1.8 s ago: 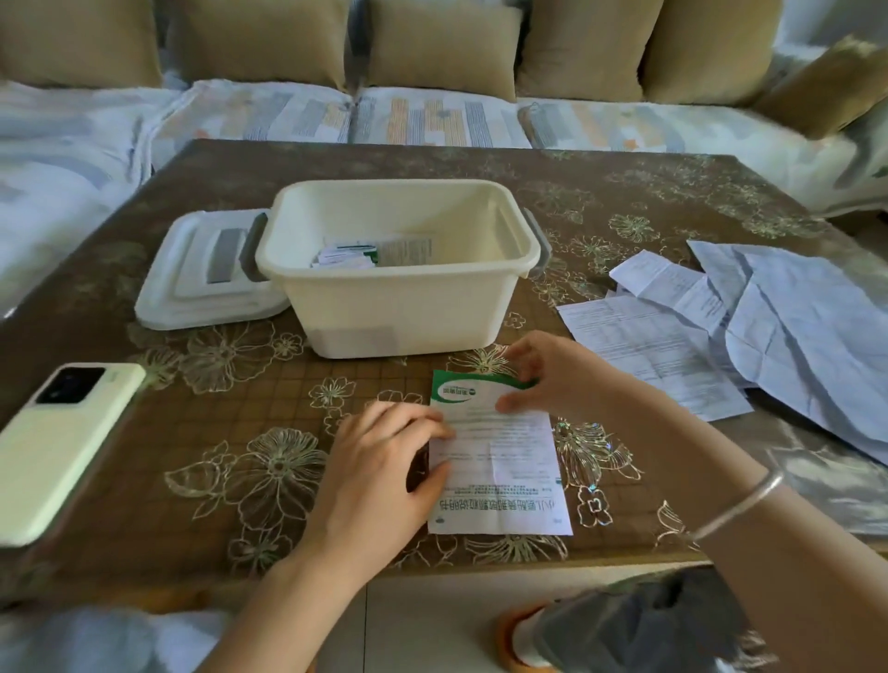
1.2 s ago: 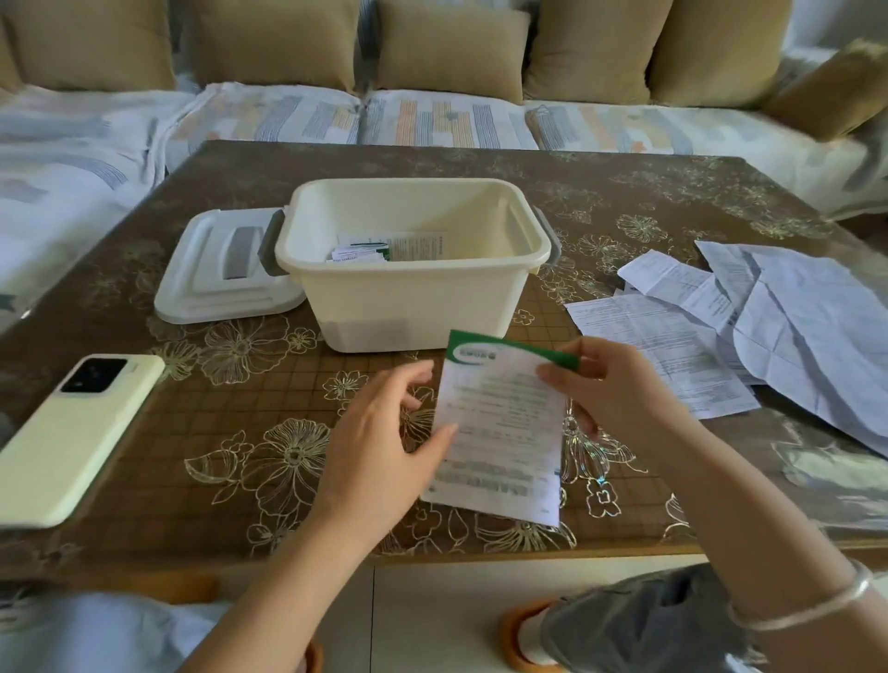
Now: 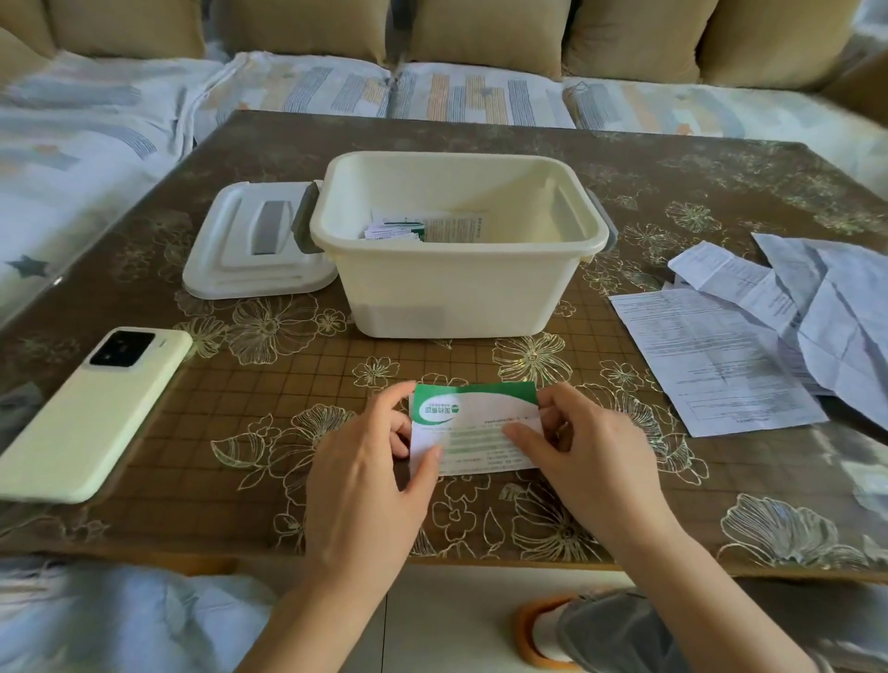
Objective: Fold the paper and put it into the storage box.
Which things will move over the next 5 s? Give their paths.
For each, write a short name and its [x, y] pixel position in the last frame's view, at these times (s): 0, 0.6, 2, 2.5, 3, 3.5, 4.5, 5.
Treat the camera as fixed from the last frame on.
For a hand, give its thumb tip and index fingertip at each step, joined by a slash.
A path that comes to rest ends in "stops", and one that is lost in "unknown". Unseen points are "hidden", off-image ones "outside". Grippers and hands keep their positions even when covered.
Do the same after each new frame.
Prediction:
white leaflet with green header: [475, 427] [476, 433] [476, 431] [473, 430] [476, 428] [468, 423] [449, 427] [444, 428]
left hand: [437, 451]/[413, 389] [434, 449]/[444, 416] [451, 427]/[443, 435] [444, 441]/[436, 395] [475, 434]/[467, 419] [478, 442]/[468, 416] [431, 442]/[434, 427] [442, 452]/[436, 413]
right hand: [504, 423]/[532, 420] [491, 448]/[498, 417] [498, 423]/[487, 393] [494, 425]/[494, 384] [480, 438]/[508, 399] [502, 396]/[483, 412] [505, 430]/[477, 413] [460, 425]/[468, 413]

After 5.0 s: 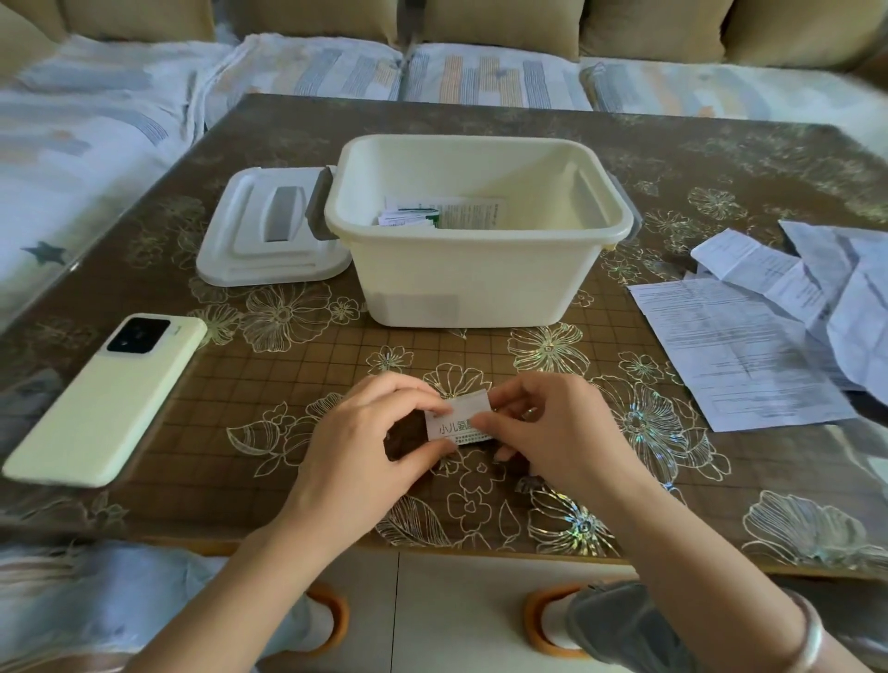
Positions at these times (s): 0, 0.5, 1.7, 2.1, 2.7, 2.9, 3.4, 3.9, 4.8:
white leaflet with green header: [459, 419] [468, 373] [437, 200] [429, 194] [414, 211] [410, 216] [404, 209] [413, 213] [413, 213]
large white printed leaflet: [740, 352] [740, 352] [740, 352] [740, 352] [740, 352] [740, 352] [740, 352] [740, 352] [617, 424]
left hand: [456, 443]/[450, 404] [442, 364]/[441, 356] [390, 195]/[411, 206] [393, 197]/[410, 216] [342, 159]/[390, 175] [337, 152]/[383, 181] [342, 170]/[396, 180] [398, 147]/[447, 165] [509, 391]/[535, 376]
right hand: [475, 416]/[483, 405] [501, 371]/[497, 380] [464, 194]/[457, 199] [453, 191]/[453, 192] [449, 208]/[440, 212] [453, 213]/[425, 204] [445, 212]/[422, 204] [489, 165]/[445, 164] [604, 439]/[586, 424]

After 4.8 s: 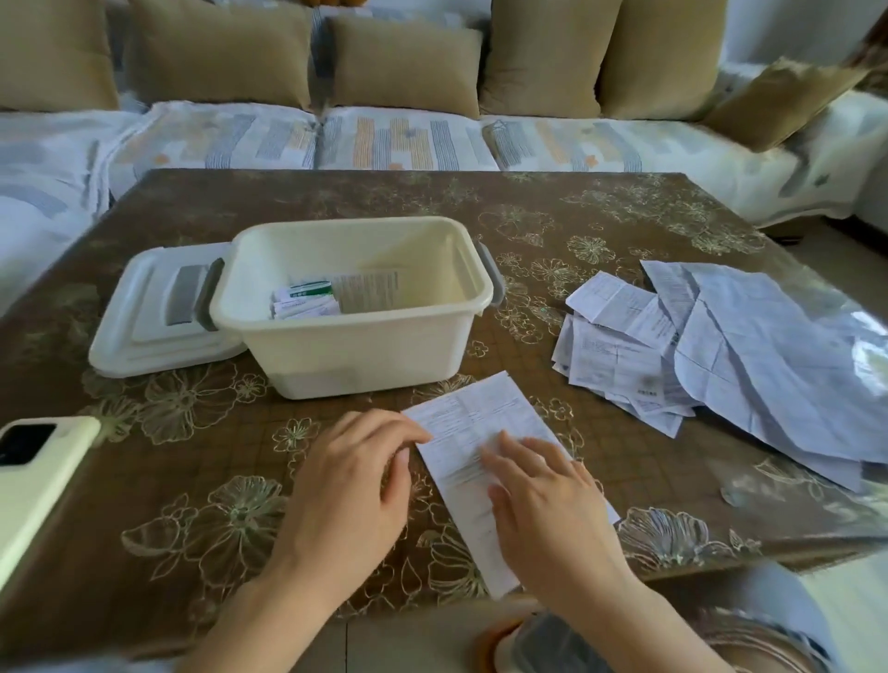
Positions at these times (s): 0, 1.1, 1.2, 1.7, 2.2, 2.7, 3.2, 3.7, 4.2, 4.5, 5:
large white printed leaflet: [497, 472] [482, 480] [482, 485] [398, 494] [374, 432] [380, 473] [375, 470] [364, 472] [370, 495] [377, 487] [381, 486]
left hand: [402, 455]/[425, 437] [423, 508]/[415, 457] [417, 503]/[404, 438] [341, 470]/[354, 471] [313, 478]/[321, 455] [334, 504]/[320, 499] [325, 502]/[318, 457] [326, 498]/[342, 485] [332, 505]/[324, 484] [338, 488]/[322, 472] [339, 492]/[330, 457]
right hand: [493, 485]/[484, 470] [492, 456]/[505, 418] [493, 455]/[491, 435] [436, 466]/[431, 454] [441, 457]/[424, 432] [430, 473]/[439, 466] [422, 477]/[445, 404] [394, 501]/[395, 491] [397, 480]/[394, 462] [409, 471]/[411, 447] [388, 482]/[399, 440]

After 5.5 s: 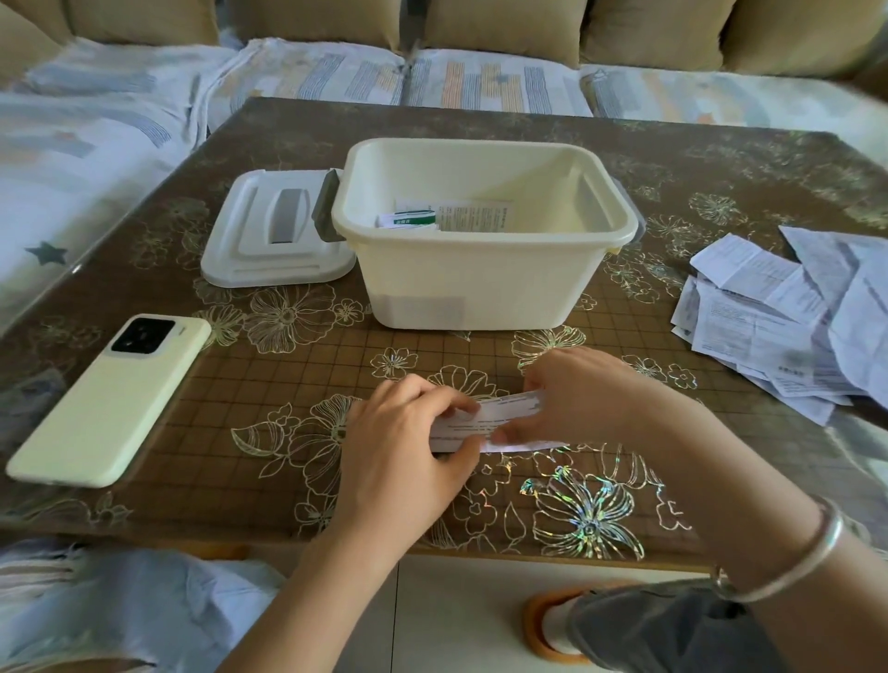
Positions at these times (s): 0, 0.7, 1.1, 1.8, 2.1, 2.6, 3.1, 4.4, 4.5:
large white printed leaflet: [493, 422] [458, 417] [441, 425] [436, 409] [459, 245] [458, 171] [454, 183] [438, 172] [436, 171]
left hand: [485, 437]/[477, 409] [484, 436]/[467, 407] [431, 427]/[435, 396] [435, 429]/[432, 426] [441, 239]/[448, 241] [424, 183]/[438, 198] [429, 214]/[429, 218] [519, 184]/[559, 188] [558, 198]/[598, 201]
right hand: [482, 434]/[534, 408] [507, 424]/[480, 421] [489, 463]/[460, 439] [462, 419]/[465, 421] [464, 274]/[473, 259] [489, 180]/[486, 179] [485, 195]/[477, 192] [624, 147]/[604, 136] [691, 213]/[690, 195]

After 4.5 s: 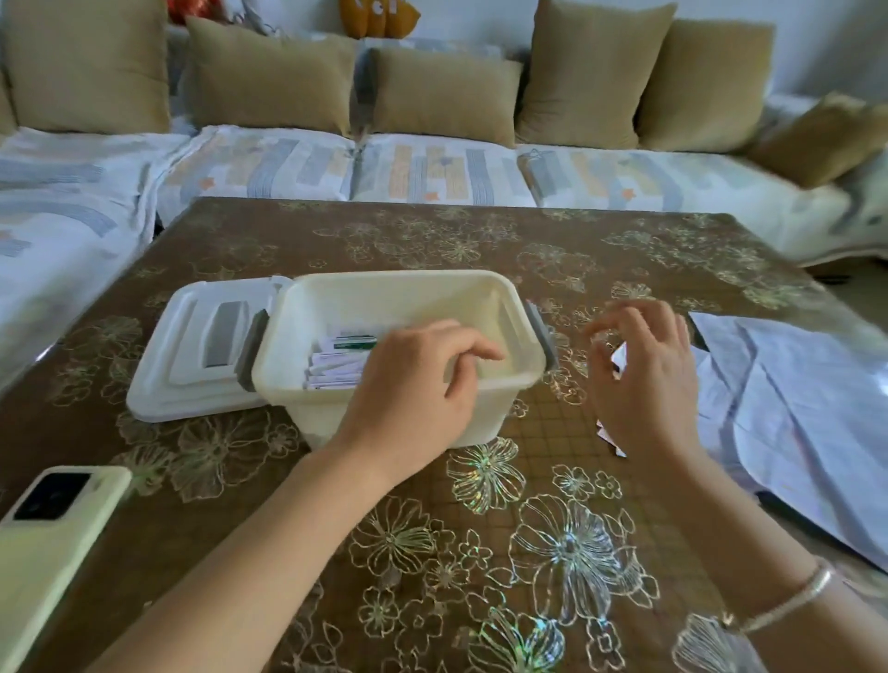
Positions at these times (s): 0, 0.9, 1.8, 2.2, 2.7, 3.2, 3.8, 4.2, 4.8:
small white leaflet with bold title and barcode: hidden [506, 600] [453, 507] [442, 575] [437, 539] [434, 541] [430, 535] [433, 577] [437, 564]
left hand: [468, 353]/[504, 353] [464, 565]/[471, 535] [395, 519]/[402, 486] [387, 622]/[403, 598] [405, 567]/[391, 546] [398, 562]/[406, 536] [415, 572]/[409, 544] [400, 564]/[393, 575] [402, 562]/[396, 551]
right hand: [596, 342]/[594, 326] [522, 549]/[501, 515] [512, 524]/[504, 510] [505, 611]/[488, 605] [468, 552]/[482, 520] [468, 558]/[453, 533] [457, 548]/[460, 541] [467, 572]/[463, 553] [444, 559]/[452, 514]

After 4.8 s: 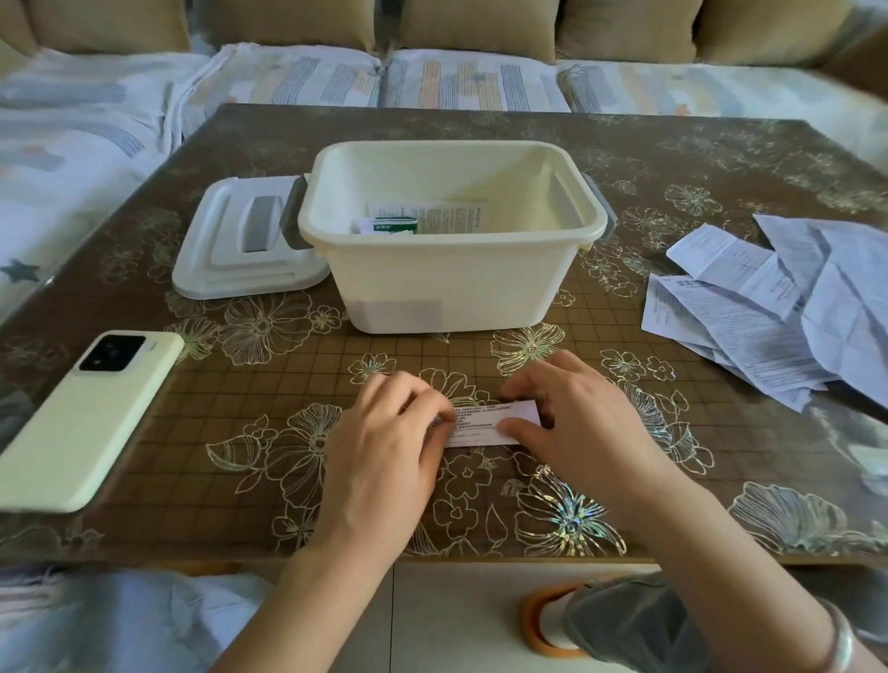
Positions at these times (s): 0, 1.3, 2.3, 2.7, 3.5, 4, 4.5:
small white leaflet with bold title and barcode: [483, 423] [451, 418] [450, 414] [474, 175] [426, 199] [409, 221] [387, 221]
left hand: [447, 422]/[441, 412] [463, 430]/[451, 427] [435, 417]/[425, 427] [359, 150]/[368, 166] [400, 212]/[399, 219] [390, 178]/[385, 195] [336, 115]/[367, 120]
right hand: [489, 421]/[497, 382] [493, 438]/[470, 420] [472, 414]/[470, 419] [490, 169]/[502, 170] [455, 181]/[450, 181] [424, 197]/[425, 210] [429, 214]/[401, 227]

